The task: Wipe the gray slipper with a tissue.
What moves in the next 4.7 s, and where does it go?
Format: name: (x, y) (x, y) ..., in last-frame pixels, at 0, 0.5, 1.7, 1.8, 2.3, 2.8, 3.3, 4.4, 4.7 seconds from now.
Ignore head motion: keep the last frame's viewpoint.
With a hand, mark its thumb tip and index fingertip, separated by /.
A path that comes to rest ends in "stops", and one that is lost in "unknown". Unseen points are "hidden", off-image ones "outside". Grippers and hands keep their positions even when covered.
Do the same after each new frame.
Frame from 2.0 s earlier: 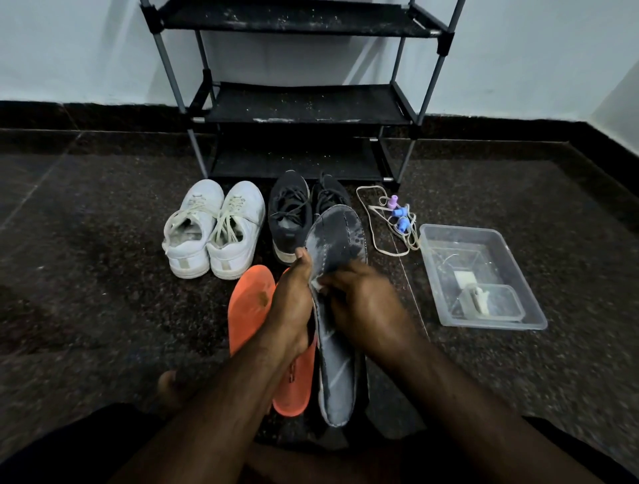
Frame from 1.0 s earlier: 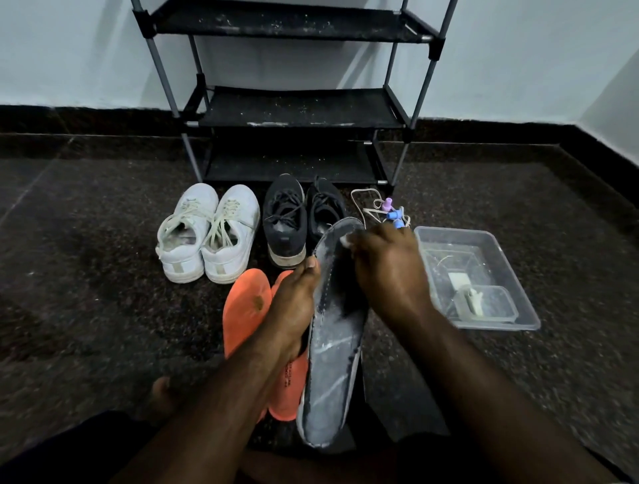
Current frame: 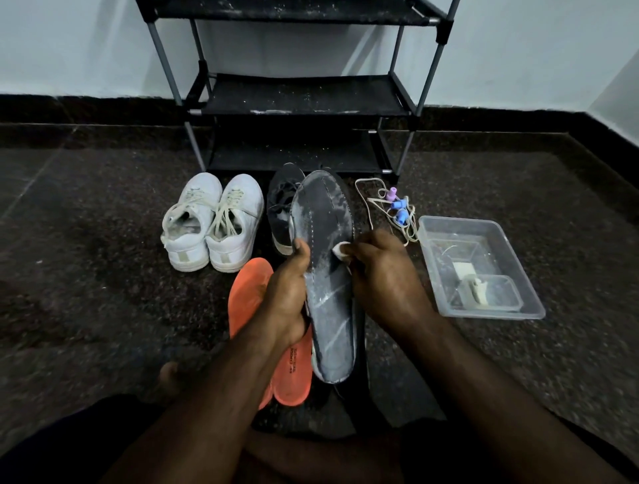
gray insole (slipper): (329, 274) (318, 269) (308, 264) (310, 263) (323, 274) (324, 277) (323, 279) (321, 278) (332, 293)
crumpled white tissue: (341, 250) (344, 255) (305, 295) (316, 271) (308, 273) (317, 298) (326, 277) (311, 298) (335, 242)
left hand: (303, 241)/(337, 252) (292, 236)/(335, 244) (283, 238)/(320, 244) (285, 240)/(321, 245) (297, 241)/(334, 259) (299, 246)/(335, 260) (300, 244)/(333, 250) (298, 245)/(330, 252) (314, 253)/(339, 256)
right hand: (345, 260)/(341, 252) (353, 261)/(344, 248) (313, 293)/(307, 287) (322, 274)/(314, 270) (315, 279)/(310, 265) (323, 295)/(310, 279) (331, 272)/(324, 258) (322, 303)/(313, 299) (346, 257)/(333, 249)

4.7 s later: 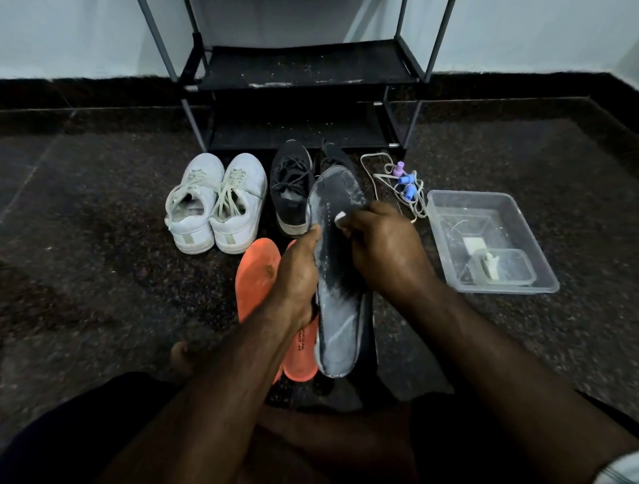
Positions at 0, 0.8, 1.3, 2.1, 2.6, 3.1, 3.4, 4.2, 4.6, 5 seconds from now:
gray insole (slipper): (338, 269) (348, 238) (328, 224) (323, 202) (313, 199) (304, 201) (304, 204) (303, 209) (312, 205) (316, 211)
crumpled white tissue: (340, 218) (355, 205) (337, 237) (340, 236) (324, 259) (320, 263) (323, 257) (317, 290) (315, 269) (318, 272)
left hand: (319, 230)/(345, 233) (339, 225)/(355, 232) (309, 219)/(339, 227) (306, 222)/(346, 227) (295, 223)/(341, 231) (292, 220)/(337, 228) (293, 217)/(337, 225) (289, 215)/(336, 228) (304, 222)/(345, 239) (294, 213)/(343, 227)
right hand: (352, 233)/(338, 225) (367, 212)/(358, 197) (351, 245)/(337, 232) (346, 241)/(337, 231) (328, 268)/(323, 266) (325, 265)/(321, 261) (326, 261)/(313, 248) (334, 287)/(314, 278) (325, 272)/(317, 270) (321, 268)/(317, 266)

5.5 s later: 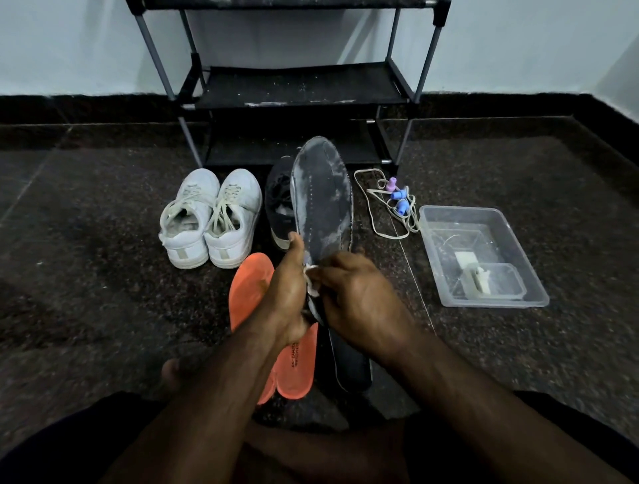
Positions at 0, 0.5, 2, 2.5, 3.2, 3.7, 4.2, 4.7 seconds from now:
gray insole (slipper): (324, 228) (331, 229) (336, 235) (338, 238) (337, 236) (341, 236) (339, 233) (327, 224)
crumpled white tissue: (312, 280) hidden (345, 243) (342, 243) (378, 215) (339, 244) (339, 247) (336, 257)
left hand: (293, 232)/(341, 251) (302, 235)/(341, 251) (306, 233)/(346, 242) (314, 237)/(353, 248) (313, 233)/(356, 251) (315, 237)/(352, 247) (313, 231)/(351, 244) (302, 233)/(341, 244)
right hand: (317, 287)/(313, 283) (321, 287)/(316, 283) (353, 251)/(341, 231) (351, 249)/(341, 239) (379, 221)/(380, 195) (348, 263)/(337, 257) (348, 256)/(343, 249) (341, 264)/(341, 256)

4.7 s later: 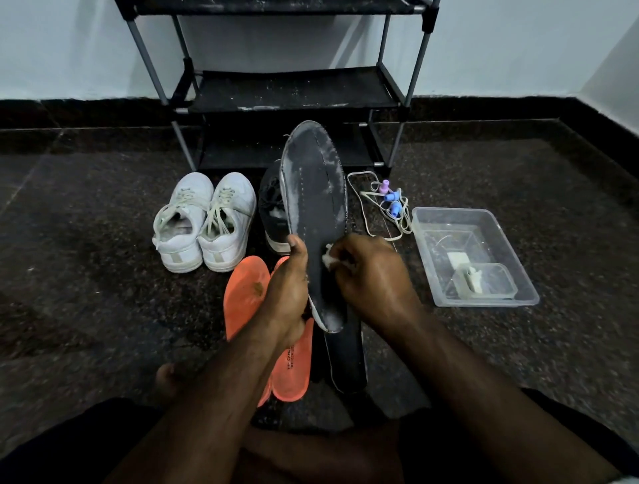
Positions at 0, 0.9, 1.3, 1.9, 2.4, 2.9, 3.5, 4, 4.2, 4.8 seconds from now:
gray insole (slipper): (321, 227) (315, 232) (307, 223) (294, 199) (290, 200) (286, 200) (275, 206) (275, 211) (281, 209) (303, 219)
crumpled white tissue: (329, 258) (316, 268) (327, 264) (322, 267) (299, 285) (312, 270) (295, 287) (311, 270) (300, 288) hidden
left hand: (296, 235)/(335, 246) (296, 234)/(329, 250) (285, 227)/(324, 243) (288, 234)/(327, 242) (285, 230)/(324, 239) (283, 232)/(320, 239) (278, 234)/(323, 252) (280, 235)/(312, 244) (281, 233)/(309, 248) (305, 243)/(324, 258)
right hand: (334, 265)/(334, 257) (329, 271)/(318, 266) (333, 267)/(331, 259) (331, 272)/(323, 264) (307, 295)/(298, 288) (324, 273)/(319, 264) (309, 298)/(299, 290) (323, 278)/(315, 273) (312, 294)/(301, 289) (325, 266)/(323, 265)

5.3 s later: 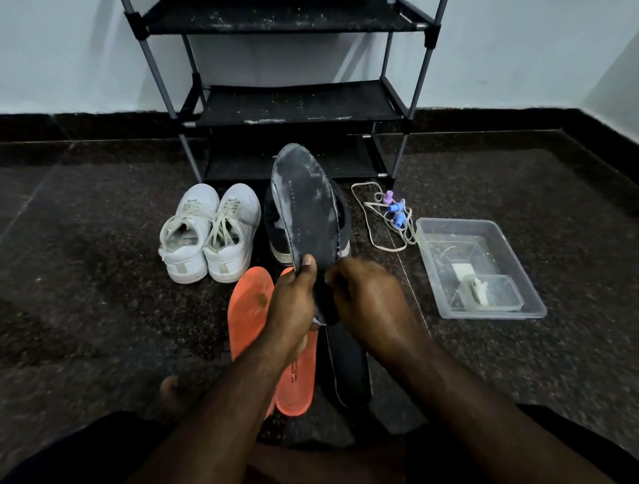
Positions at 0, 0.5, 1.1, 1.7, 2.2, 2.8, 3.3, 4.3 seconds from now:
gray insole (slipper): (313, 234) (312, 226) (314, 233) (317, 234) (308, 233) (306, 227) (309, 230) (347, 229)
crumpled white tissue: hidden (320, 296) (337, 279) (332, 257) (313, 288) (315, 283) (323, 281) (357, 242)
left hand: (309, 252)/(329, 269) (307, 252)/(327, 274) (312, 252)/(334, 268) (317, 253)/(341, 270) (295, 244)/(328, 266) (296, 244)/(334, 269) (304, 242)/(338, 271) (344, 255)/(363, 265)
right hand: (339, 286)/(332, 281) (333, 299)/(321, 296) (336, 280)/(335, 269) (335, 277)/(330, 275) (321, 298)/(310, 289) (329, 295)/(316, 287) (334, 292)/(325, 284) (380, 256)/(365, 243)

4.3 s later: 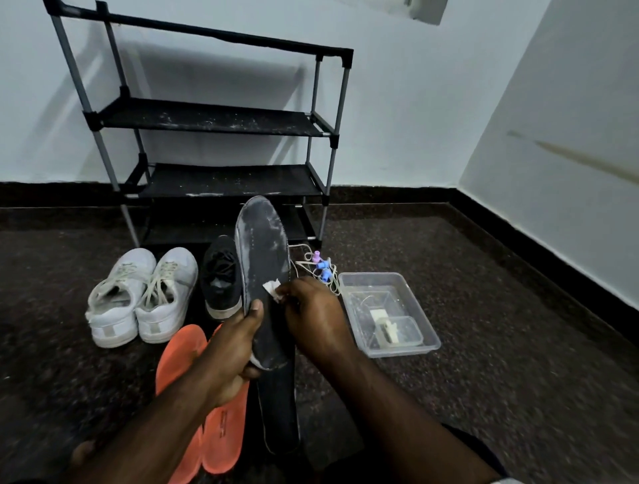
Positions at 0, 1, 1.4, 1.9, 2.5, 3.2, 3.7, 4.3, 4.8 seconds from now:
gray insole (slipper): (266, 280) (259, 295) (273, 311) (265, 345) (278, 353) (274, 364) (279, 357) (276, 364) (276, 367)
crumpled white tissue: (273, 289) (323, 274) (291, 289) (249, 315) (271, 288) (263, 300) (304, 278) (263, 301) (269, 301)
left hand: (263, 301)/(281, 310) (258, 306)/(278, 313) (271, 324)/(280, 323) (260, 341)/(272, 313) (275, 344)/(281, 312) (267, 356)/(281, 325) (269, 350)/(279, 310) (274, 353)/(283, 323) (274, 355)/(285, 316)
right hand: (290, 299)/(279, 290) (326, 277)/(326, 264) (293, 292)/(291, 288) (262, 319)/(254, 310) (275, 290)/(271, 282) (270, 307)/(264, 303) (307, 272)/(313, 262) (270, 302)/(264, 287) (273, 302)/(269, 294)

